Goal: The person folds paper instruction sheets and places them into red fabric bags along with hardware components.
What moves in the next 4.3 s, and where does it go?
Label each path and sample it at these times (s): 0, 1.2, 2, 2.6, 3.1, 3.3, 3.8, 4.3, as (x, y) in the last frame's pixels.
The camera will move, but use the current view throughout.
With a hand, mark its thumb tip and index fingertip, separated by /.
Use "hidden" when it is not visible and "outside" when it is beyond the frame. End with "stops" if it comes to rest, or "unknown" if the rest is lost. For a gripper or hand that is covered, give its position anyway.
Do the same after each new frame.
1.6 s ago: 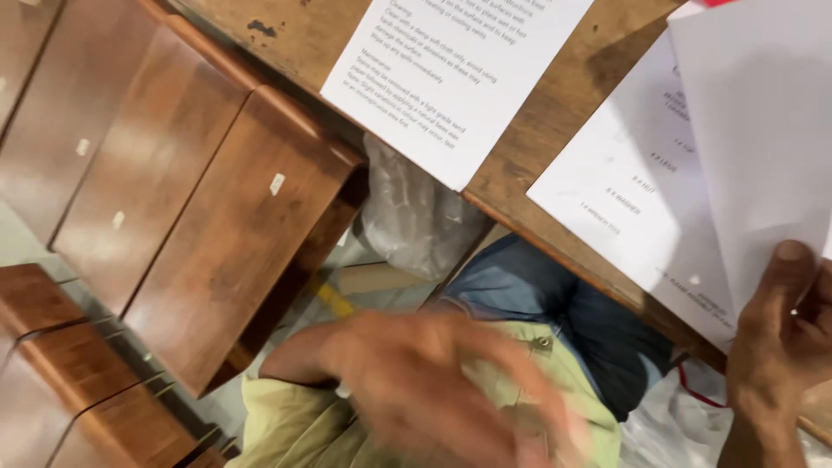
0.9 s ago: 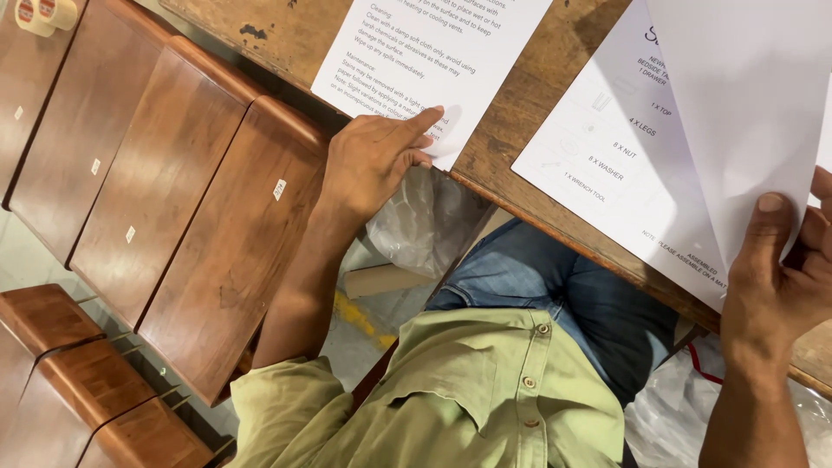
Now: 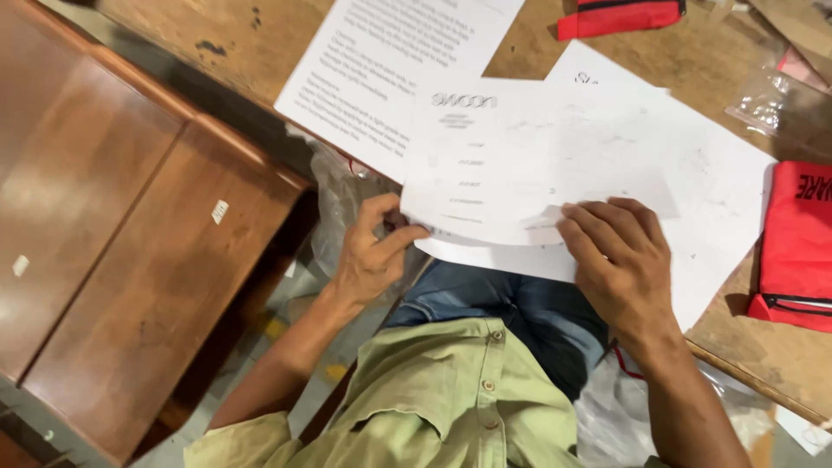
white assembly instruction sheet: (533, 162) (566, 144) (580, 58) (606, 42) (649, 71) (646, 99) (559, 122) (545, 125)
left hand: (401, 236)/(420, 231) (422, 192)/(410, 157) (450, 80)/(421, 54) (438, 69)/(430, 56) (501, 87)/(508, 98) (510, 97)/(521, 95) (501, 105)/(532, 113) (503, 101)/(528, 114)
right hand: (583, 235)/(564, 225) (669, 208)/(793, 150) (694, 124)/(737, 81) (683, 112)/(690, 120) (813, 113)/(807, 48) (748, 129)/(762, 78) (598, 207)/(549, 161) (532, 242)/(521, 172)

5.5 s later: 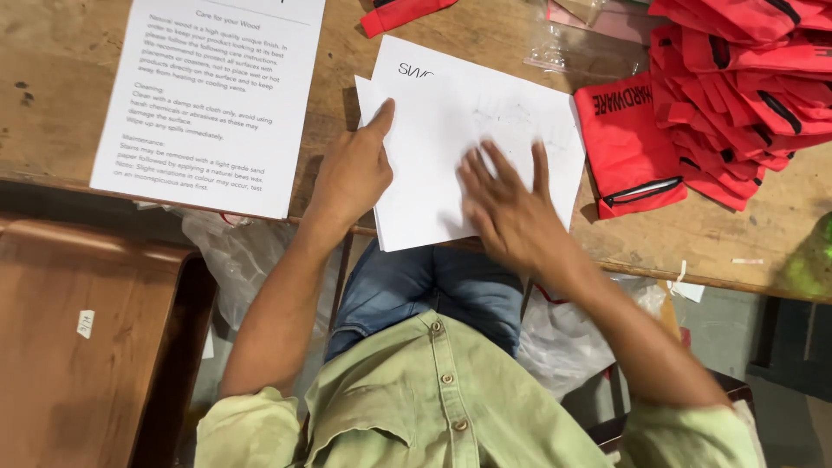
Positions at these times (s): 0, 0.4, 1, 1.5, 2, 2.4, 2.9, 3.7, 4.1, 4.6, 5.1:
white assembly instruction sheet: (435, 162) (426, 151) (471, 95) (451, 121) (434, 134) (433, 133) (428, 132) (446, 139) (442, 135) (425, 137) (420, 146)
left hand: (375, 146)/(388, 99) (358, 139)/(397, 81) (491, 236)/(472, 167) (466, 230)/(464, 188) (453, 216)/(444, 193) (452, 216)/(443, 194) (451, 213)/(450, 187) (469, 205)/(442, 214) (469, 217)/(464, 215) (483, 191)/(448, 192) (462, 136)/(429, 126)
right hand: (469, 205)/(465, 162) (458, 146)/(508, 61) (512, 124)/(499, 118) (507, 162)/(529, 106) (487, 190)/(445, 159) (476, 191)/(437, 159) (468, 193)/(433, 156) (510, 179)/(509, 123) (520, 211)/(502, 176) (521, 214)/(505, 162) (471, 181)/(509, 121)

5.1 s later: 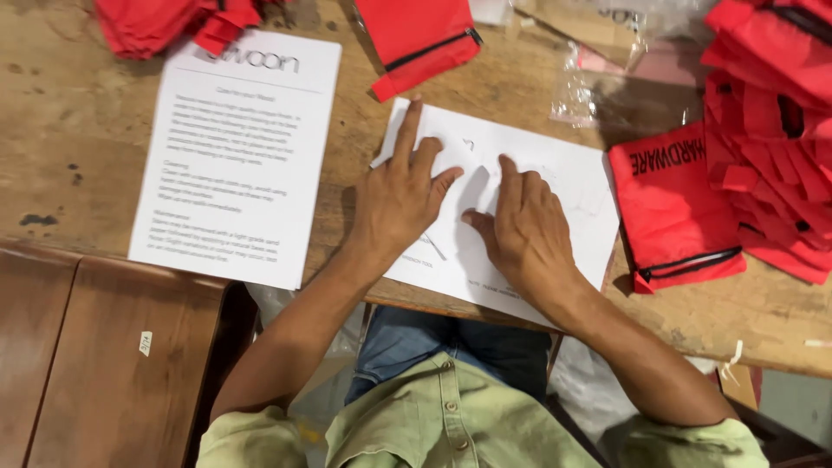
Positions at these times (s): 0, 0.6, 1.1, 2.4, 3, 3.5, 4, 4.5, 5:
white assembly instruction sheet: (419, 182) (435, 182) (382, 245) (403, 240) (388, 246) (433, 117) (499, 149) (476, 162) (479, 162)
red zippered hardware pouch: (416, 36) (416, 36) outside (307, 130) (404, 97) (380, 69) (374, 89) (375, 80) (371, 102)
left hand: (460, 171)/(428, 161) (373, 140)/(381, 140) (340, 140)/(363, 138) (390, 140)/(395, 136) (347, 159)/(331, 138) (386, 94)/(331, 61) (421, 133)/(421, 126) (426, 126)/(425, 116) (438, 127)/(434, 120)
right hand: (470, 216)/(508, 157) (481, 152)/(478, 155) (411, 15)/(433, 1) (408, 136)/(396, 120) (482, 92)/(478, 106) (449, 152)/(446, 97) (530, 149)/(538, 115) (495, 169)/(501, 126) (503, 166)/(511, 126)

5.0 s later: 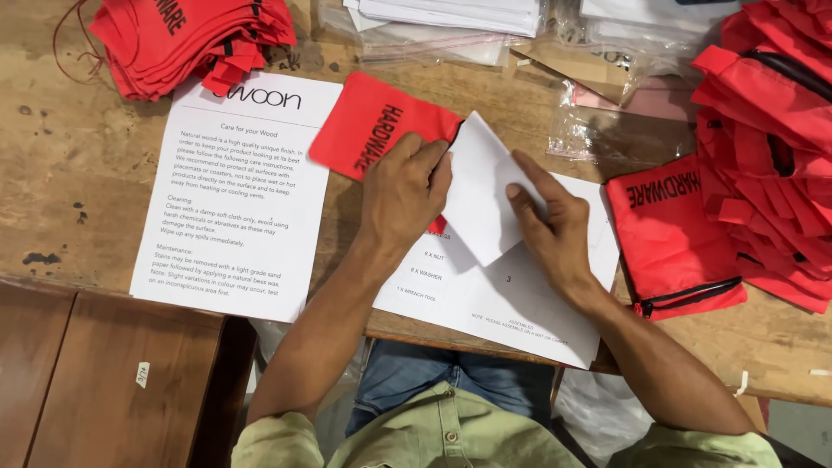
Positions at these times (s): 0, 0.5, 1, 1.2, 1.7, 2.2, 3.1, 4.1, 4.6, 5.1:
white assembly instruction sheet: (487, 189) (464, 219) (466, 224) (484, 190) (518, 168) (478, 227) (521, 177) (535, 177) hidden hidden
red zippered hardware pouch: (383, 133) (392, 121) (403, 113) (400, 79) (434, 69) (406, 108) (440, 74) (463, 58) (462, 86) (495, 104)
left hand: (447, 156)/(444, 149) (446, 146)/(454, 132) (453, 171)/(473, 160) (446, 169)/(463, 151) (466, 170)/(462, 151) (469, 186)/(479, 163) (457, 177)/(467, 153) (480, 178)/(480, 152) (478, 182)/(509, 167) (505, 201)/(522, 182)
right hand: (511, 193)/(518, 154) (488, 217)/(483, 181) (482, 199)/(475, 187) (512, 176)/(506, 167) (549, 155)/(545, 150) (492, 195)/(493, 177) (524, 175)/(519, 173) (528, 208)/(526, 174) unknown

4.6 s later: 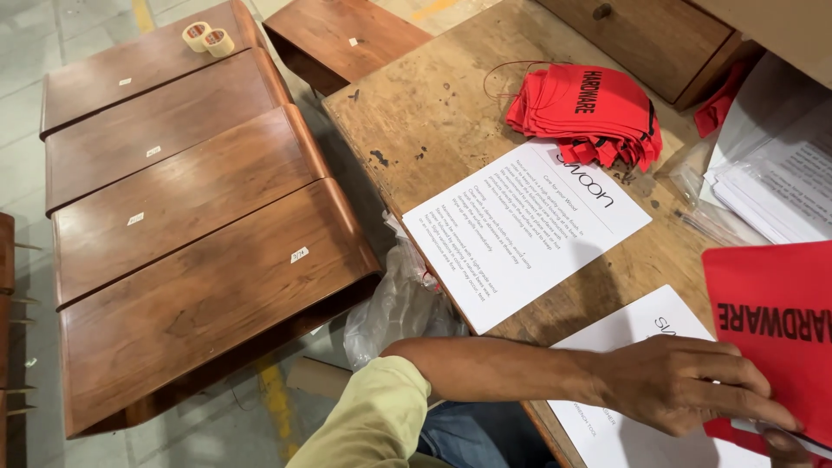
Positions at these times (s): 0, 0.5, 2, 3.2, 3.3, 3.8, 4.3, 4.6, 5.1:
red zippered hardware pouch: (780, 331) (809, 368) outside stops
white assembly instruction sheet: (637, 403) (637, 403) (637, 403) (616, 406) (712, 432) (777, 424) (732, 405) (761, 395) (795, 401)
white wood care sheet: (526, 227) (526, 227) (526, 227) (526, 227) (526, 227) (526, 227) (519, 238) (520, 227) (520, 259)
left hand: (714, 399)/(784, 420) (744, 437)/(788, 441) (715, 389)/(736, 354) (606, 332)/(628, 319) (567, 355)/(596, 340) (542, 367)/(584, 354) (473, 325)/(512, 316) (473, 303)/(494, 298) (403, 293)/(422, 291)

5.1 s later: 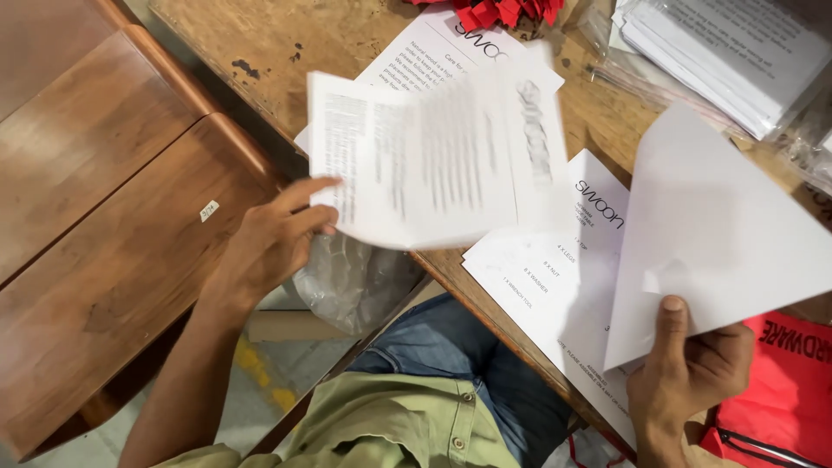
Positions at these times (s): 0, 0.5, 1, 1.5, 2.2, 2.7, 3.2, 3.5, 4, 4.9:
white assembly instruction sheet: (709, 227) (535, 177) (476, 198) (462, 194) (704, 131) (597, 174) (612, 160) (550, 179) (542, 177) (572, 141)
white wood care sheet: (435, 156) (407, 189) (390, 143) hidden hidden hidden hidden hidden hidden hidden
left hand: (312, 227)/(331, 219) (383, 219)/(387, 210) (382, 189)/(376, 161) (384, 190)/(380, 152) (437, 144)/(427, 124) (439, 125)/(430, 121) (440, 97)/(439, 83) (459, 119)/(461, 103) (451, 122)/(456, 101) (463, 127)/(459, 90)
right hand: (677, 302)/(686, 315) (546, 258)/(508, 237) (490, 265)/(456, 243) (467, 281)/(453, 236) (735, 181)/(752, 164) (674, 188)/(687, 175) (717, 176)/(737, 157) (659, 207)/(688, 182) (620, 287)/(684, 203) (630, 242)/(716, 178)

